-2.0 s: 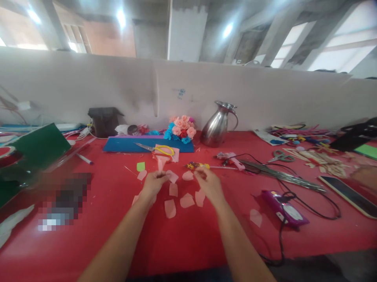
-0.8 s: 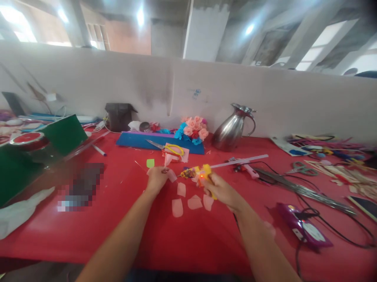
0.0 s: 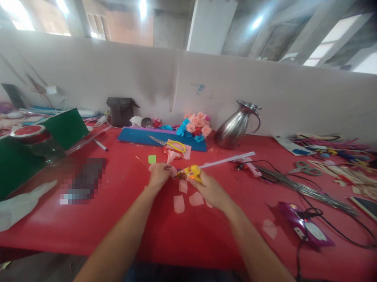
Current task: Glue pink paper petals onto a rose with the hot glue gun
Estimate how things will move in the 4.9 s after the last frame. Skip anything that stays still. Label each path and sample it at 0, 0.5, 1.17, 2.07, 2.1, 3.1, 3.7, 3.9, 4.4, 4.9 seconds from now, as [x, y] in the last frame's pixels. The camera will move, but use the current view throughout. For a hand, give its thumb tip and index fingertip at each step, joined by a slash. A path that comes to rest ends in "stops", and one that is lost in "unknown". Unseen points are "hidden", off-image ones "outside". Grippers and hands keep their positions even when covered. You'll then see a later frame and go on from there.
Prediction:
yellow hot glue gun: [192, 172] [192, 172] [195, 169] [197, 169] [199, 168] [224, 172] stops
pink paper rose: [171, 157] [173, 157] [173, 157] [173, 157] [173, 157] [182, 161] [179, 157] [178, 157] [179, 159] [179, 160]
pink paper petal: [173, 172] [174, 171] [175, 172] [174, 172] [175, 173] [183, 170] [194, 162] [194, 160] [191, 161] [190, 163]
left hand: [169, 173]/[174, 169] [170, 173]/[174, 172] [170, 174]/[176, 175] [170, 173]/[174, 171] [170, 173]/[174, 172] [183, 172]/[180, 172] [182, 165]/[183, 167] [183, 165]/[183, 167] [184, 167]/[184, 168] [185, 168]/[185, 167]
right hand: [191, 178]/[191, 174] [191, 177]/[192, 173] [194, 175]/[195, 170] [196, 174]/[196, 172] [198, 173]/[197, 172] [189, 169]/[184, 172] [198, 161]/[195, 168] [197, 160]/[194, 167] [195, 161]/[194, 171] [192, 162]/[189, 169]

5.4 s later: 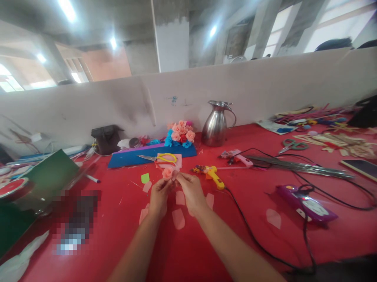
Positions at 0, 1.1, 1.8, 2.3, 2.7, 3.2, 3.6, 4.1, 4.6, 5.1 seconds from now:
pink paper rose: [168, 174] [167, 172] [168, 173] [171, 173] [170, 174] [171, 175] [165, 170] [166, 170] [169, 169] [167, 166]
right hand: [175, 173]/[175, 181] [178, 177]/[175, 175] [172, 178]/[170, 173] [172, 179]/[169, 178] [171, 180]/[169, 178] [170, 181]/[170, 179] [173, 179]/[171, 176] [173, 180]/[173, 178] [179, 174]/[179, 173] [213, 179]/[213, 178]

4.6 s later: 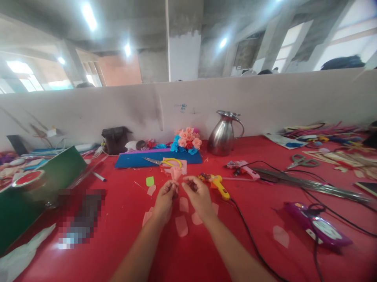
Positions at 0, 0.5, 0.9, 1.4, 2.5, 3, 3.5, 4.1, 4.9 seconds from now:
yellow hot glue gun: [216, 183] [215, 181] [215, 171] [194, 177] [189, 180] [189, 180] [191, 180] [216, 180] [218, 183]
left hand: [177, 183]/[177, 186] [175, 183]/[173, 182] [174, 183]/[172, 182] [170, 181]/[169, 179] [171, 181]/[170, 179] [171, 182]/[170, 179] [171, 182]/[170, 179] [171, 181]/[169, 179] [177, 185]/[176, 183]
right hand: [186, 181]/[185, 179] [218, 189]/[218, 187] [214, 175]/[210, 173] [189, 182]/[192, 180] [187, 184]/[188, 179] [187, 184]/[188, 181] [188, 184]/[189, 181] [223, 178]/[228, 179] [180, 184]/[178, 183]

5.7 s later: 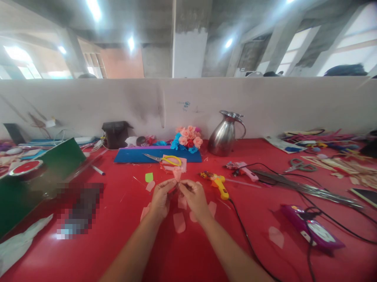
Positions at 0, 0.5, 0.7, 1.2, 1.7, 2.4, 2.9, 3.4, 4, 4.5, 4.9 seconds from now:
pink paper rose: [177, 174] [177, 174] [175, 173] [174, 179] [173, 176] [176, 176] [178, 179] [179, 184] [170, 171] stops
pink paper petal: [182, 202] [182, 202] [182, 202] [182, 202] [182, 202] [182, 202] [182, 202] [182, 202] [182, 202] [182, 202] [183, 193]
left hand: [177, 182]/[176, 181] [178, 183]/[176, 180] [177, 184]/[175, 180] [178, 187]/[179, 180] [180, 189]/[179, 180] [179, 183]/[179, 181] [178, 184]/[181, 180] [178, 186]/[182, 183] [171, 179]/[172, 178] [168, 177]/[168, 177] [174, 182]/[174, 181]
right hand: [179, 184]/[176, 186] [179, 184]/[176, 186] [180, 185]/[176, 183] [178, 187]/[176, 189] [179, 186]/[177, 186] [180, 185]/[178, 185] [181, 187]/[177, 185] [182, 186]/[178, 185] [195, 181]/[191, 179] [184, 199]/[186, 201] [185, 188]/[186, 189]

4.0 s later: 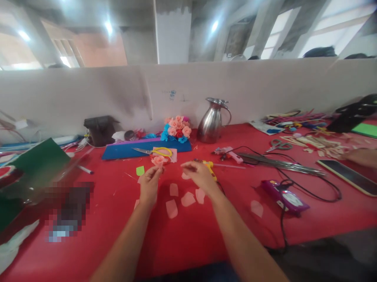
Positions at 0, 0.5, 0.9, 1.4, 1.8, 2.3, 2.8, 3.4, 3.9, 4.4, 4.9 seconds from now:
pink paper rose: [159, 162] [157, 161] [156, 163] [150, 171] [142, 168] [131, 168] [139, 165] [162, 173] [165, 176] [160, 174] [158, 172]
pink paper petal: [174, 190] [174, 190] [174, 181] [174, 180] [166, 207] [171, 204] [171, 203] [171, 199] [172, 197] stops
left hand: [161, 169]/[162, 168] [158, 167]/[158, 168] [164, 171]/[164, 171] [173, 176]/[173, 173] [163, 172]/[163, 170] [152, 170]/[151, 166] [149, 175]/[149, 167] [173, 196]/[176, 189] [172, 196]/[175, 194] [172, 190]/[173, 189] [171, 187]/[170, 187]
right hand: [184, 169]/[180, 167] [175, 186]/[177, 189] [176, 176]/[177, 177] [175, 175]/[174, 173] [171, 210]/[163, 216] [179, 207]/[170, 212] [185, 210]/[174, 206] [181, 199]/[177, 199] [179, 202]/[179, 197] [182, 197]/[183, 189] [182, 207]/[177, 195]

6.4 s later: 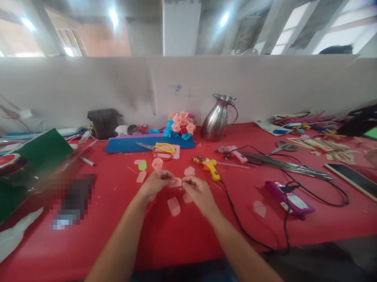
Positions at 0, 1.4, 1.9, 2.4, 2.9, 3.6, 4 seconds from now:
pink paper petal: [176, 183] [182, 186] [181, 184] [179, 180] [177, 178] [182, 175] [182, 176]
left hand: [178, 181]/[175, 180] [180, 186]/[181, 185] [180, 182]/[180, 183] [180, 178]/[177, 178] [178, 175]/[173, 177] [178, 178]/[176, 177] [179, 183]/[179, 180]

